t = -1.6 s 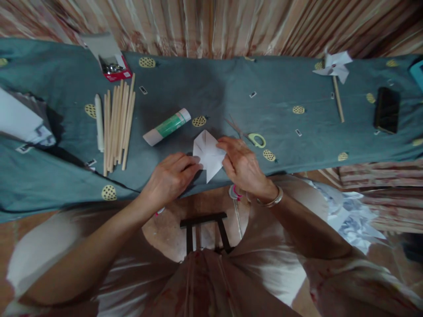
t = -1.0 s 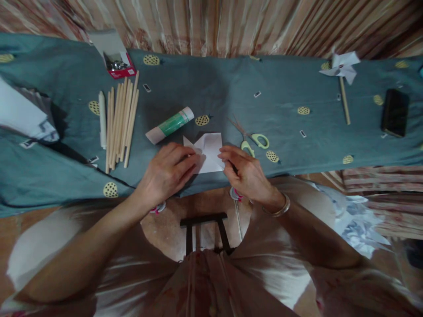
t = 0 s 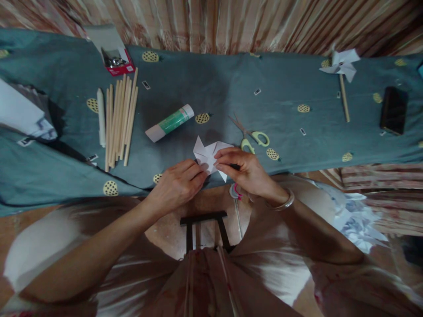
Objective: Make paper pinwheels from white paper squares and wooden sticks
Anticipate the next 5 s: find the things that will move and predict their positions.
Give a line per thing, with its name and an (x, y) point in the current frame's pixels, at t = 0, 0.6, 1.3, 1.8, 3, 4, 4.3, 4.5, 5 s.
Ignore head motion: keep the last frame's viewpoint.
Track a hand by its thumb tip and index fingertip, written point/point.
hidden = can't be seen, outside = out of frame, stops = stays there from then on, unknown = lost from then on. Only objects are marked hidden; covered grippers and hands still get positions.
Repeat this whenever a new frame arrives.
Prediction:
left hand: (203, 178)/(206, 176) (205, 180)/(211, 176) (206, 179)/(211, 176) (206, 179)/(211, 177) (206, 179)/(209, 177) (207, 179)/(210, 177) (194, 167)/(201, 165) (198, 167)/(202, 164) (201, 174)/(206, 170)
right hand: (218, 166)/(214, 169) (217, 163)/(214, 168) (214, 162)/(213, 167) (213, 163)/(212, 164) (214, 167)/(206, 171) (221, 162)/(206, 160) (225, 150)/(215, 141) (226, 152)/(216, 151) (226, 155)/(215, 149)

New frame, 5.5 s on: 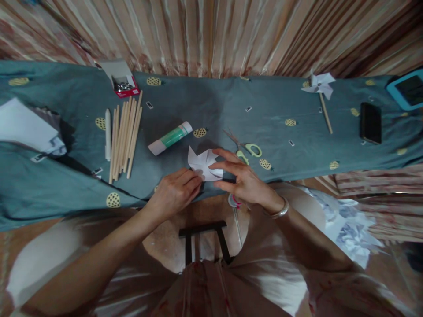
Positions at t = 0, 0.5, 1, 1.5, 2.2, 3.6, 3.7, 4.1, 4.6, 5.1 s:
left hand: (200, 183)/(201, 183) (201, 187)/(210, 180) (201, 188)/(208, 183) (202, 188)/(208, 183) (201, 188)/(208, 184) (195, 167)/(199, 166) (197, 167)/(199, 167) (199, 165)/(198, 168) stops
right hand: (215, 184)/(209, 171) (212, 173)/(210, 176) (211, 173)/(210, 175) (210, 173)/(211, 175) (210, 173)/(211, 175) (213, 177)/(202, 174) (212, 176)/(203, 175) stops

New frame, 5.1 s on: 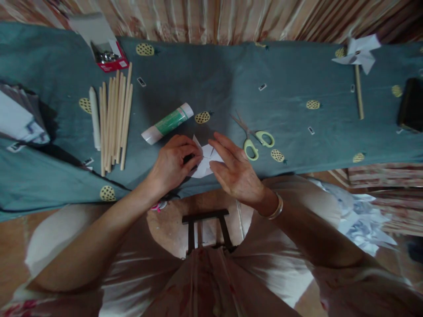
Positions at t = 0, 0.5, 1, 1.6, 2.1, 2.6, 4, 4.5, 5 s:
white paper pinwheel: (204, 158) (205, 158) (205, 158) (201, 154) (205, 156) (182, 147) (183, 130) (191, 133) (193, 129)
left hand: (202, 155)/(200, 160) (203, 155)/(200, 161) (202, 156)/(200, 160) (189, 156)/(187, 146) (195, 170)/(193, 171) (182, 163)/(168, 142) (176, 133)/(157, 104) (191, 134)/(169, 104) (195, 139)/(177, 104)
right hand: (214, 167)/(207, 171) (214, 168)/(209, 170) (213, 167)/(204, 165) (213, 166)/(205, 168) (213, 161)/(206, 165) (180, 184)/(177, 156) (204, 124)/(223, 84) (190, 136)/(204, 102) (195, 136)/(204, 101)

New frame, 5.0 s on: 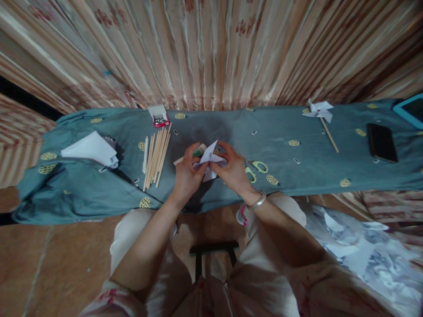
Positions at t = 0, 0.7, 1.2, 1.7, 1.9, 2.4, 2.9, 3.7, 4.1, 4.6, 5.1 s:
white paper pinwheel: (209, 159) (208, 161) (207, 161) (207, 160) (204, 157) (189, 148) (174, 142) (173, 143) (169, 141) (185, 145) (191, 148)
left hand: (210, 165)/(200, 145) (207, 165)/(199, 146) (207, 164)/(197, 146) (207, 162)/(197, 148) (204, 159)/(194, 146) (186, 149)/(177, 139) (172, 143)/(168, 137) (169, 144)/(166, 137) (166, 141)/(160, 135) (183, 147)/(175, 138) (192, 151)/(183, 139)
right hand: (210, 163)/(216, 143) (210, 165)/(211, 151) (209, 162)/(212, 152) (207, 162)/(211, 150) (210, 156)/(214, 147) (207, 152)/(209, 153) (171, 122)/(171, 124) (157, 118)/(157, 121) (175, 120)/(174, 124) (215, 174)/(213, 175) (209, 173)/(211, 173)

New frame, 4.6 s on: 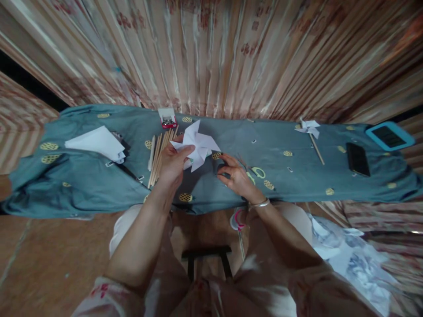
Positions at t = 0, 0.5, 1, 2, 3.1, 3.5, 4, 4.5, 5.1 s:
white paper pinwheel: (196, 145) (201, 149) (204, 150) (211, 154) (215, 156) stops
left hand: (195, 147)/(187, 139) (202, 151)/(194, 140) (204, 153)/(196, 144) (213, 156)/(204, 145) (221, 160)/(208, 147) stops
right hand: (218, 175)/(216, 176) (213, 174)/(214, 174) (220, 177)/(217, 179) (225, 167)/(220, 170) (221, 162)/(219, 165) stops

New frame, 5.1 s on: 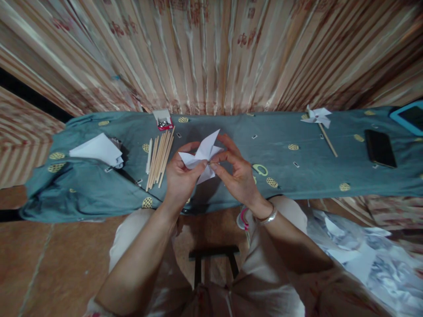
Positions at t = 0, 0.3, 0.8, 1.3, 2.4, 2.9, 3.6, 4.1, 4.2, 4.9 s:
right hand: (213, 165)/(212, 166) (212, 165)/(212, 167) (212, 165)/(211, 167) (212, 165)/(211, 167) (212, 165)/(213, 165) (209, 168)/(214, 149) (208, 166)/(210, 166) (206, 169)/(212, 169) (207, 168)/(211, 168) (210, 165)/(214, 165)

